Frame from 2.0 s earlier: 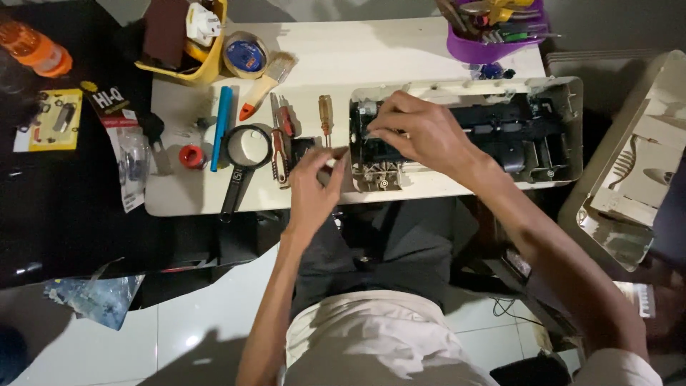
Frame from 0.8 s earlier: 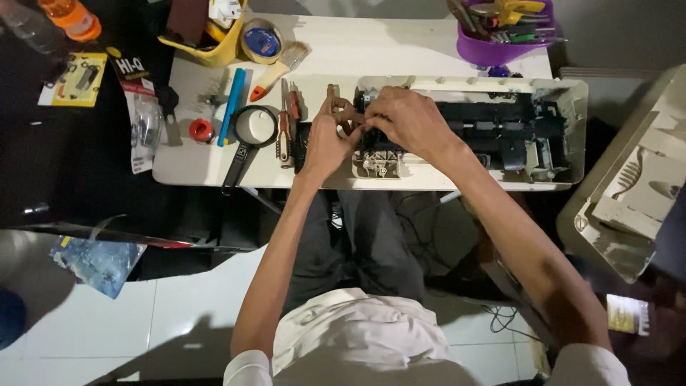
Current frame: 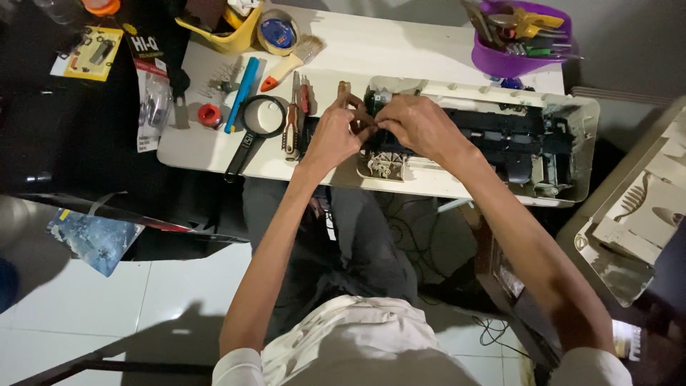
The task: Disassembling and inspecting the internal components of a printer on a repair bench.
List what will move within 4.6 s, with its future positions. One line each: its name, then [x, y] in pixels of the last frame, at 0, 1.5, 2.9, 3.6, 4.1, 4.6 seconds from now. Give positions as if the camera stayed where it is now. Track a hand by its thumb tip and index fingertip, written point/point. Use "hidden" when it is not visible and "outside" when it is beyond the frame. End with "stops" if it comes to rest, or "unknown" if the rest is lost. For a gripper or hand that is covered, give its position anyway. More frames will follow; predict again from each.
left hand: [372, 129]/[373, 129] [344, 142]/[351, 134] [365, 122]/[366, 119] [370, 128]/[368, 129] [373, 129]/[371, 126] [373, 130]/[374, 128]

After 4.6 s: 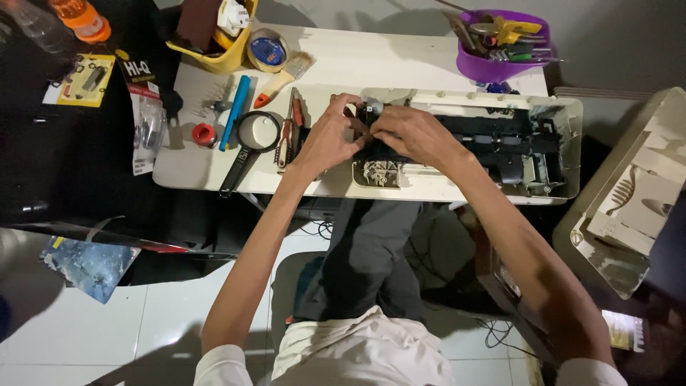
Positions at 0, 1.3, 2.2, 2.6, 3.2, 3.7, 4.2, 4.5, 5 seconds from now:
right hand: [379, 135]/[376, 134] [379, 136]/[375, 135] [372, 134]/[373, 129] [370, 134]/[374, 125] [371, 133]/[380, 144] [370, 134]/[385, 145] [365, 135]/[377, 137] [362, 136]/[376, 132] [378, 143]/[375, 135]

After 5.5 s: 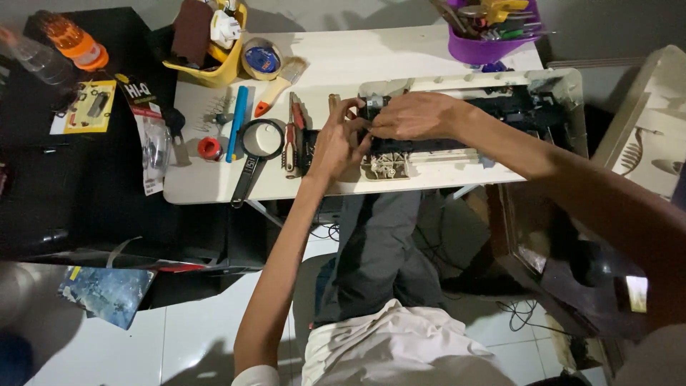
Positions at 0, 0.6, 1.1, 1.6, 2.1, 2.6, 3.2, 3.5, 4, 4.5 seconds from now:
left hand: [370, 139]/[370, 130] [375, 146]/[371, 126] [381, 144]/[366, 113] [376, 144]/[368, 115] [374, 148]/[370, 113] stops
right hand: [392, 125]/[382, 130] [387, 125]/[380, 130] [383, 126]/[379, 130] [381, 128]/[376, 133] [388, 134]/[372, 140] [373, 135]/[363, 135] [371, 135]/[371, 134] [370, 135]/[373, 134] [366, 132]/[370, 130] [368, 131]/[365, 124]

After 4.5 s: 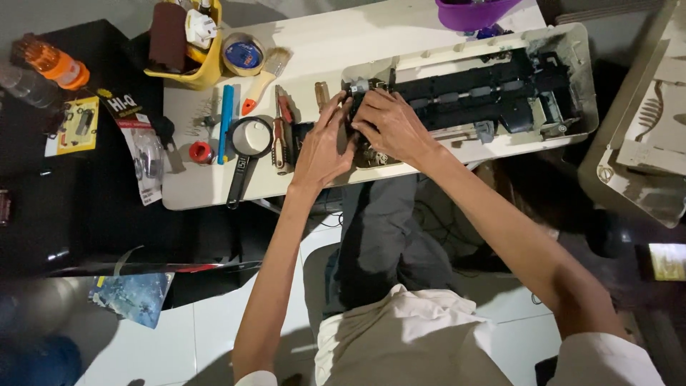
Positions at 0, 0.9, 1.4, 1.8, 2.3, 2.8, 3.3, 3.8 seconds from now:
tiny metal clip: hidden [405, 160] [404, 210] [409, 217] [410, 205] [376, 228] [371, 232] [374, 233]
left hand: [355, 138]/[353, 100] [359, 129]/[356, 99] [378, 139]/[373, 122] [379, 137]/[374, 124] [379, 140]/[374, 110] [372, 227]/[374, 225] [318, 212]/[318, 215] [274, 146]/[271, 143]
right hand: [353, 120]/[350, 112] [413, 149]/[415, 152] [407, 212]/[402, 212] [414, 219]/[408, 219] [413, 208]/[405, 210] [383, 234]/[381, 227] [373, 234]/[370, 232] [377, 236]/[374, 236]

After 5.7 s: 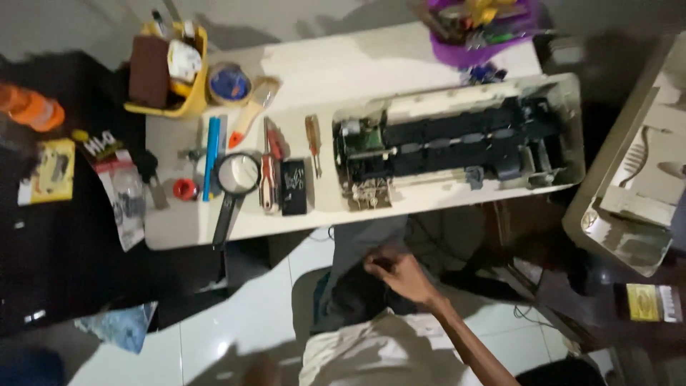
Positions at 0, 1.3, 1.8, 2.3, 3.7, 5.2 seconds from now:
left hand: outside/[324, 342] [370, 204]/[335, 163] [381, 185]/[378, 170] [386, 179]/[383, 172] [374, 180]/[352, 138] [367, 177]/[361, 152]
right hand: [369, 266]/[368, 263] [366, 185]/[375, 175] [399, 195]/[397, 193] [410, 203]/[410, 197] [391, 151]/[391, 146] [376, 130]/[386, 141]

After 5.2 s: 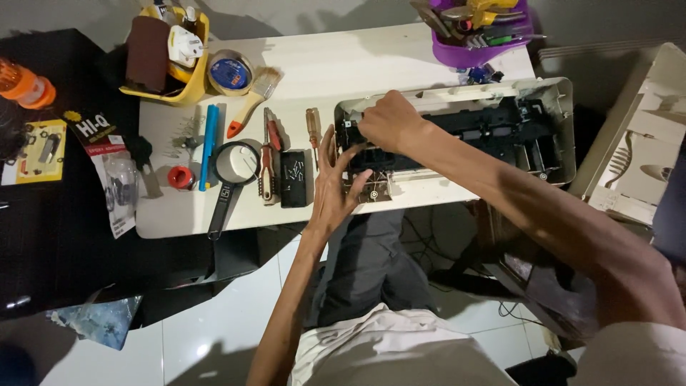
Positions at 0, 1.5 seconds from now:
left hand: [372, 171]/[366, 146] [369, 169]/[371, 162]

